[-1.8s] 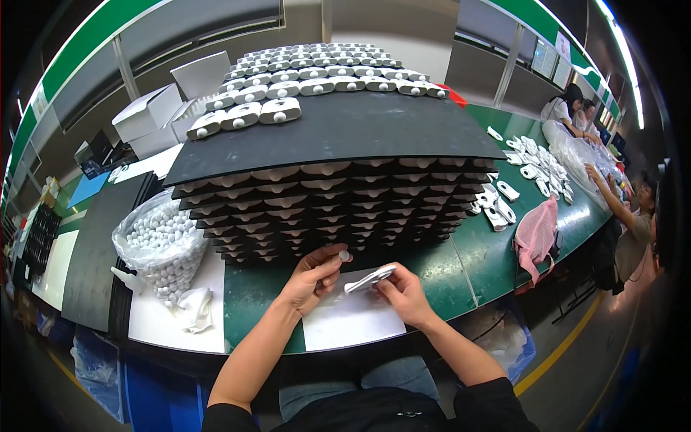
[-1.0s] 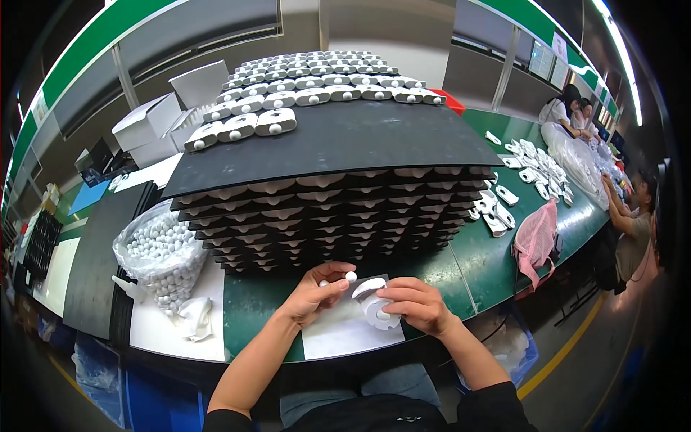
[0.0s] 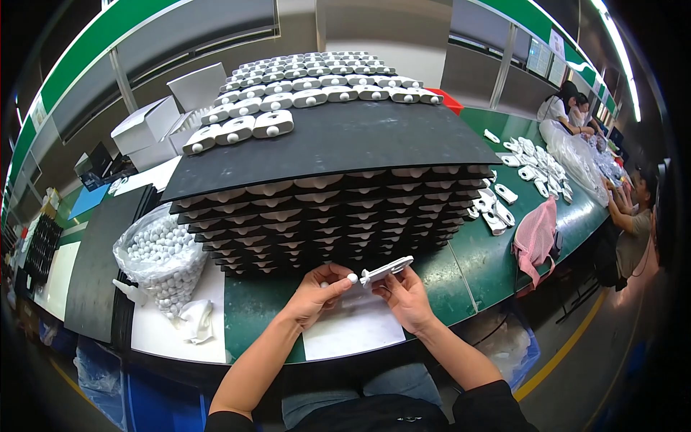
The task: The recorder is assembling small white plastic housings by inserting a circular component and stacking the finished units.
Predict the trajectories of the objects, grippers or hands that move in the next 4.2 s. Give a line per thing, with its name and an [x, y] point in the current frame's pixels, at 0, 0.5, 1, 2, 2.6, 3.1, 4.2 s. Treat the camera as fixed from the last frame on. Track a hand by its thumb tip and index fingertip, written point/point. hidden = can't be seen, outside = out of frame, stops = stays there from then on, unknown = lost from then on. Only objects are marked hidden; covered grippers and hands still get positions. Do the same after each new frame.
white plastic housing: [387, 270] [381, 274] [369, 273] [316, 119] stops
white plastic housing: hidden hidden hidden hidden hidden [480, 276] [362, 294]
small white round cap: [352, 278] [356, 286] [344, 291] [319, 127] stops
left hand: [352, 281]/[351, 279] [357, 294]/[350, 289] [360, 301]/[346, 285] [339, 270]/[345, 275] [344, 278]/[343, 273] [342, 276]/[345, 270] [337, 272]/[341, 266]
right hand: [390, 274]/[385, 267] [386, 278]/[380, 269] [386, 276]/[381, 265] [408, 89]/[402, 85] [465, 235]/[461, 226] [480, 278]/[488, 264] [376, 295]/[374, 288]

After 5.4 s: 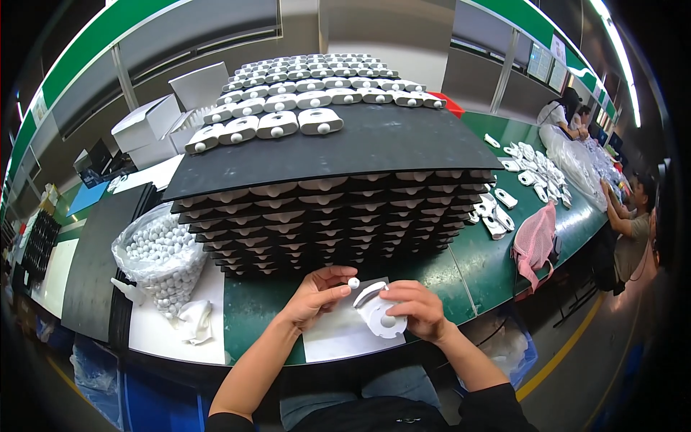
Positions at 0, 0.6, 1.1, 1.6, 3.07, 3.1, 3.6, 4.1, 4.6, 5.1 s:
white plastic housing: [380, 309] [387, 274] [373, 272] [374, 268] [361, 118] stops
small white round cap: [353, 282] [357, 286] [355, 292] [362, 299] [368, 125] stops
left hand: [351, 291]/[354, 277] [353, 294]/[358, 282] [356, 299]/[355, 290] [360, 306]/[363, 277] [351, 273]/[358, 275] [350, 273]/[357, 275] [336, 267]/[347, 268] [333, 269]/[343, 266] [333, 275]/[338, 264] [331, 273]/[335, 264]
right hand: [390, 314]/[392, 309] [389, 281]/[386, 271] [384, 282]/[377, 271] [397, 273]/[390, 258] [342, 102]/[352, 99] [343, 96]/[354, 95] [414, 97]/[424, 104] [425, 89]/[433, 92] [467, 112]/[465, 115] [467, 240]/[475, 224]

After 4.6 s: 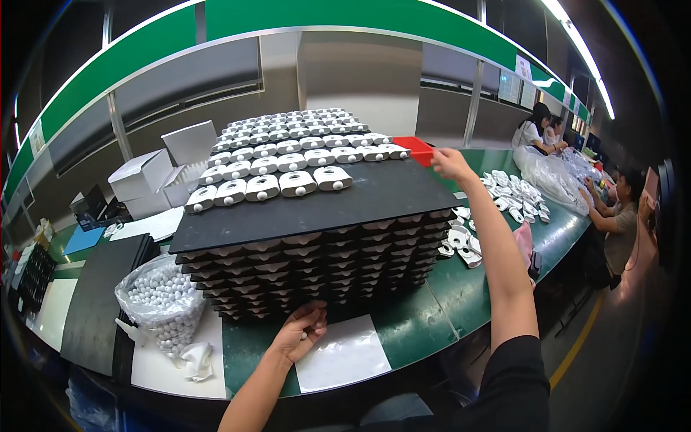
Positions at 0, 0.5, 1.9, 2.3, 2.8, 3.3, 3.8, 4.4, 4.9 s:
white plastic housing: hidden hidden [449, 325] [364, 324] [347, 330] [343, 337] [373, 311] [369, 317] [376, 254]
small white round cap: hidden hidden [324, 310] [322, 307] [323, 309] [324, 309] [339, 322] [346, 330] [347, 268]
left hand: [319, 315]/[324, 305] [318, 314]/[321, 306] [321, 314]/[326, 306] [318, 308]/[324, 303] [320, 312]/[324, 307] [322, 314]/[325, 304] [341, 328]/[337, 320] [345, 337]/[341, 328] [327, 319]/[323, 319]
right hand: [433, 154]/[432, 157] [445, 273]/[451, 256] [460, 321]/[451, 310] [381, 326]/[375, 313] [359, 332]/[360, 326] [358, 336]/[357, 328] [374, 317]/[368, 311] [369, 321]/[366, 317] [397, 256]/[389, 244]

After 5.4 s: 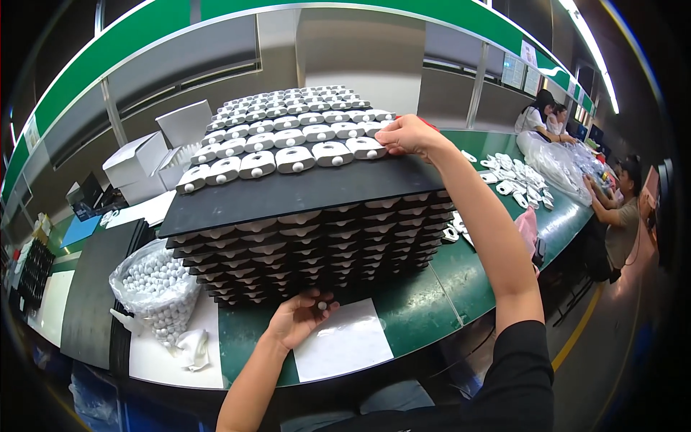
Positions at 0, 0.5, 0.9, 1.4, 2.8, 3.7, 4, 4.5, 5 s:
white plastic housing: hidden hidden [452, 234] [451, 270] [342, 322] [372, 297] [370, 297] [369, 298] [360, 309]
small white round cap: [322, 306] [320, 302] [319, 298] [325, 297] [326, 294] [341, 307] [343, 311] [343, 311] [336, 326]
left hand: [310, 301]/[317, 296] [317, 293]/[324, 291] [311, 290]/[322, 297] [323, 302]/[325, 291] [320, 299]/[324, 287] [341, 314]/[342, 302] [342, 317]/[343, 306] [342, 318]/[343, 305] [343, 327]/[328, 291]
right hand: [380, 133]/[381, 139] [463, 195]/[461, 194] [455, 244]/[455, 241] [466, 270]/[460, 272] [359, 318]/[356, 312] [374, 300]/[369, 292] stops

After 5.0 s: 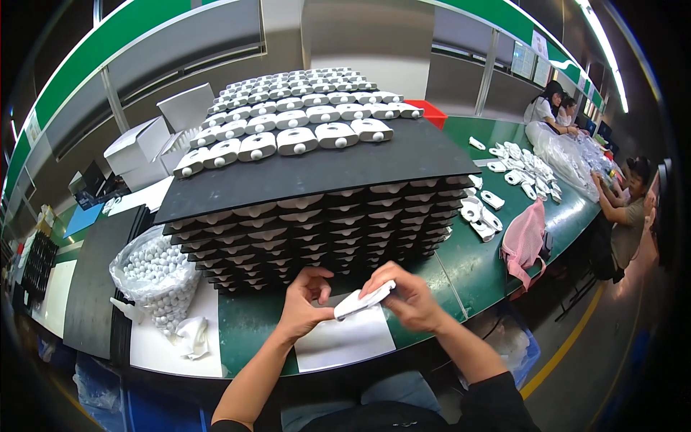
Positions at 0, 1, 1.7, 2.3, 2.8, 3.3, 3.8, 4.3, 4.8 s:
white plastic housing: [364, 299] [404, 131] stops
white plastic housing: hidden hidden [454, 274] [349, 302] [348, 308] [378, 283] [378, 283] [368, 284] [414, 194]
small white round cap: [339, 315] [413, 139] stops
small white round cap: hidden hidden [334, 277] [329, 278] [330, 276] [342, 288] [350, 294] [351, 300] [400, 219]
left hand: [346, 317]/[332, 279] [162, 257]/[157, 258] [333, 285]/[327, 275] [333, 285]/[329, 276] [330, 283]/[329, 270] [343, 297]/[342, 282] [350, 303]/[352, 289] [353, 310]/[350, 298] [347, 310]/[347, 278]
right hand: [382, 292]/[375, 285] [461, 191]/[463, 188] [466, 280]/[468, 273] [365, 303]/[364, 299] [366, 305]/[364, 299] [384, 285]/[377, 280] [383, 286]/[376, 281] [378, 289]/[371, 282] [439, 201]/[438, 187]

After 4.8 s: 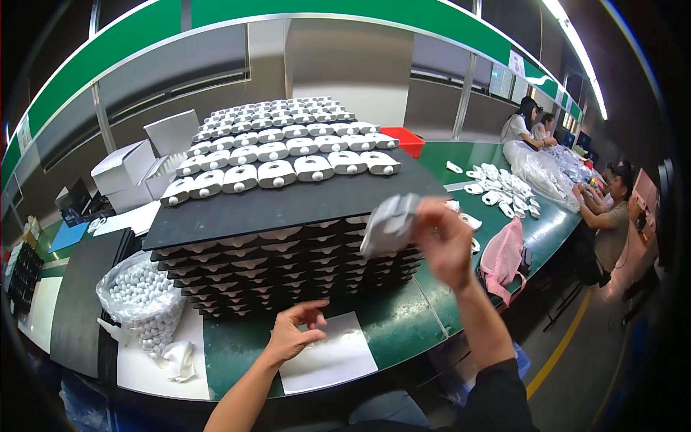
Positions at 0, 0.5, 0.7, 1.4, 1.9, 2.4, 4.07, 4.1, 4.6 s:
white plastic housing: [390, 226] [407, 157] stops
white plastic housing: hidden hidden hidden [435, 260] [446, 294] [402, 291] [334, 332] [333, 334] [365, 310]
small white round cap: [378, 247] [418, 164] stops
left hand: [330, 334]/[329, 304] [310, 305]/[324, 303] [310, 306]/[323, 304] [221, 303]/[222, 292] [158, 279]/[143, 274] [176, 274]/[167, 270] [312, 303]/[319, 293] [311, 303]/[318, 293] [315, 312]/[317, 310]
right hand: [416, 228]/[415, 214] [414, 149]/[414, 154] [416, 149]/[417, 156] [438, 269]/[442, 262] [452, 299]/[455, 280] [414, 292]/[416, 294] [349, 330]/[346, 324] [349, 331]/[345, 325] [364, 315]/[362, 310]

